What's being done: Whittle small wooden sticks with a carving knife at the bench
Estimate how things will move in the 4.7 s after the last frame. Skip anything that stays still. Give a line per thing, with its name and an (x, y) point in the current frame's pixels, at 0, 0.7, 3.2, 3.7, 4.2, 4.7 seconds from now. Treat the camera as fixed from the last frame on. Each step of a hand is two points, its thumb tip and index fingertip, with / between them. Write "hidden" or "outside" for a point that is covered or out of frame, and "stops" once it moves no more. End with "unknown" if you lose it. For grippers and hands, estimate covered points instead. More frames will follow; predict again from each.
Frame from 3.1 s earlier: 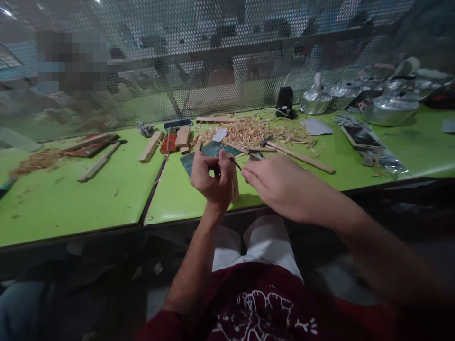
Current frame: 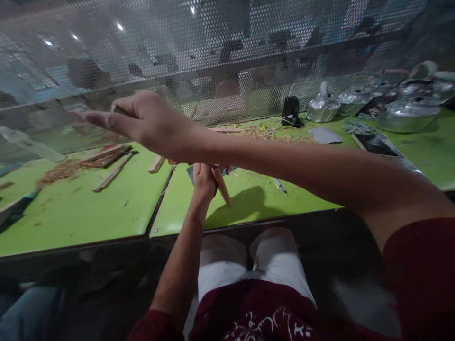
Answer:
carved wooden block: (222, 186) (222, 186) (224, 173) (223, 188) (226, 189) (224, 181)
thin brown-handled carving knife: hidden hidden hidden (225, 190) (229, 210) (232, 223)
left hand: (216, 151)/(215, 166) (216, 147)/(215, 163) (223, 152)/(214, 165) (221, 155)/(215, 170) (228, 152)/(223, 168) (221, 149)/(217, 164)
right hand: (79, 109)/(131, 127) (91, 110)/(142, 124) (185, 229)/(205, 233) (227, 220)/(247, 234) unknown

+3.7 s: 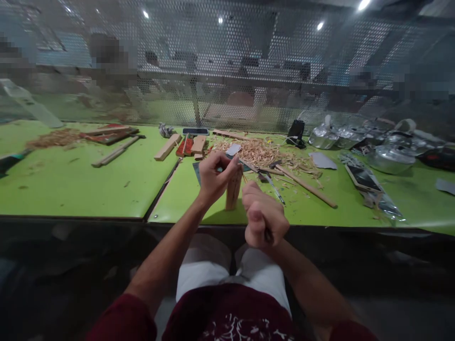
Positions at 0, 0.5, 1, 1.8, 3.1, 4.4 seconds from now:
thin brown-handled carving knife: (247, 188) (240, 208) (236, 221) hidden (237, 217) (243, 180)
left hand: (239, 158)/(228, 170) (245, 157)/(236, 169) (239, 153)/(230, 165) (236, 155)/(222, 167) (242, 177)/(224, 181) (242, 170)/(227, 173)

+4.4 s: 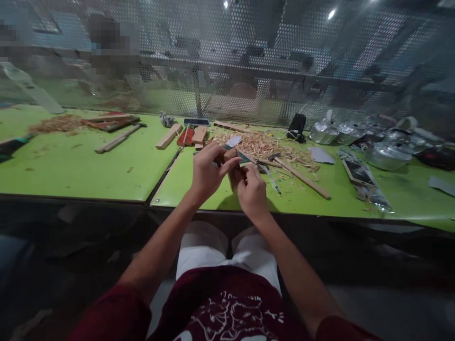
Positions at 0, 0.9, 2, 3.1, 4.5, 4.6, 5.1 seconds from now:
carved wooden block: (232, 170) (231, 169) (190, 183) (230, 165) (223, 173) stops
thin brown-handled carving knife: (242, 169) (254, 175) (275, 174) (256, 177) stops
left hand: (241, 158)/(227, 161) (227, 175)/(232, 171) (189, 189)/(190, 191) (242, 156)/(239, 163) (237, 165)/(236, 170) (237, 165)/(235, 170) (237, 161)/(233, 168)
right hand: (240, 171)/(238, 176) (251, 173)/(259, 186) (268, 172)/(280, 182) (248, 155)/(246, 154) (261, 153)/(260, 154) (263, 158)/(264, 160) (283, 160)/(285, 163)

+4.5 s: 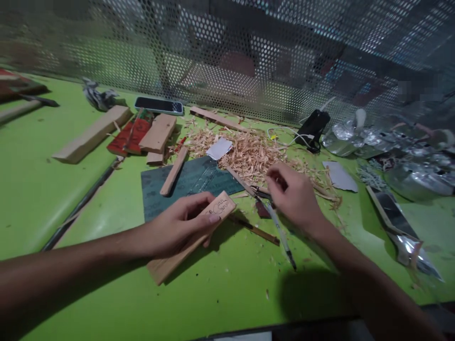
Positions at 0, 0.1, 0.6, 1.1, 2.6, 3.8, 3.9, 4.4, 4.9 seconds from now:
carved wooden block: (192, 239) (190, 240) (186, 246) (181, 244) (211, 223) (206, 226) stops
chisel with pale wooden handle: (240, 181) (240, 181) (240, 181) (240, 181) hidden (289, 177) (290, 179) (286, 179) (287, 181)
left hand: (222, 220)/(220, 221) (222, 220)/(218, 221) (223, 214)/(214, 219) (221, 221)/(212, 209) (240, 240)/(193, 234) (238, 263)/(205, 228) stops
right hand: (267, 183)/(263, 183) (270, 192)/(269, 193) (304, 202)/(303, 204) (283, 218)/(277, 213) unknown

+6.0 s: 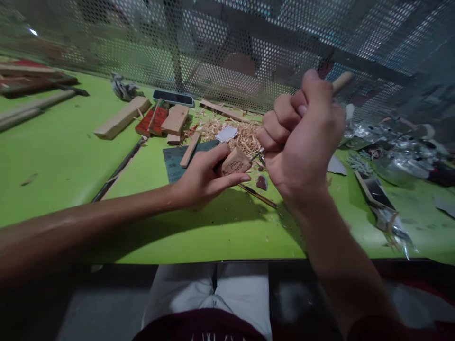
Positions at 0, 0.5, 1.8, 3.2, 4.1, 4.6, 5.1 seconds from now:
carved wooden block: (234, 165) (235, 164) (219, 168) (202, 199) (202, 197) (207, 196) (213, 190)
chisel with pale wooden handle: (300, 118) (308, 117) (295, 111) hidden hidden hidden hidden
left hand: (253, 180)/(222, 172) (251, 178)/(222, 172) (240, 155)/(225, 161) (213, 149)/(200, 168) (209, 151)/(201, 169) (224, 146)/(212, 163) (233, 134)/(218, 158)
right hand: (300, 59)/(311, 120) (345, 25)/(302, 123) unknown

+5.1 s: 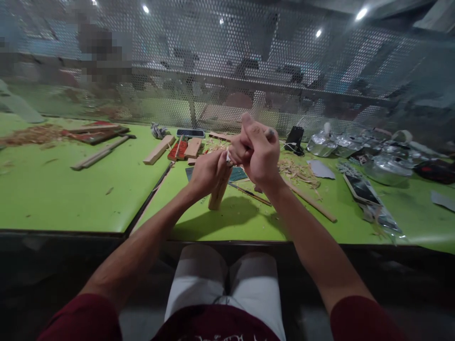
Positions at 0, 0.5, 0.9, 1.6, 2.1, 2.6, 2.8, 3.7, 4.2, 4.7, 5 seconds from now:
chisel with pale wooden handle: (250, 148) (256, 156) (252, 157) (243, 137) (242, 140) (254, 144) (253, 145) (242, 140) (241, 138) (248, 141) (250, 144)
right hand: (249, 104)/(253, 147) (259, 120)/(260, 159) (244, 122)/(257, 162) (233, 86)/(247, 135) (230, 87)/(242, 135) (260, 95)/(259, 139) (262, 95)/(260, 140) (223, 96)/(240, 135) (225, 93)/(240, 134) (241, 96)/(249, 135) (246, 96)/(252, 138)

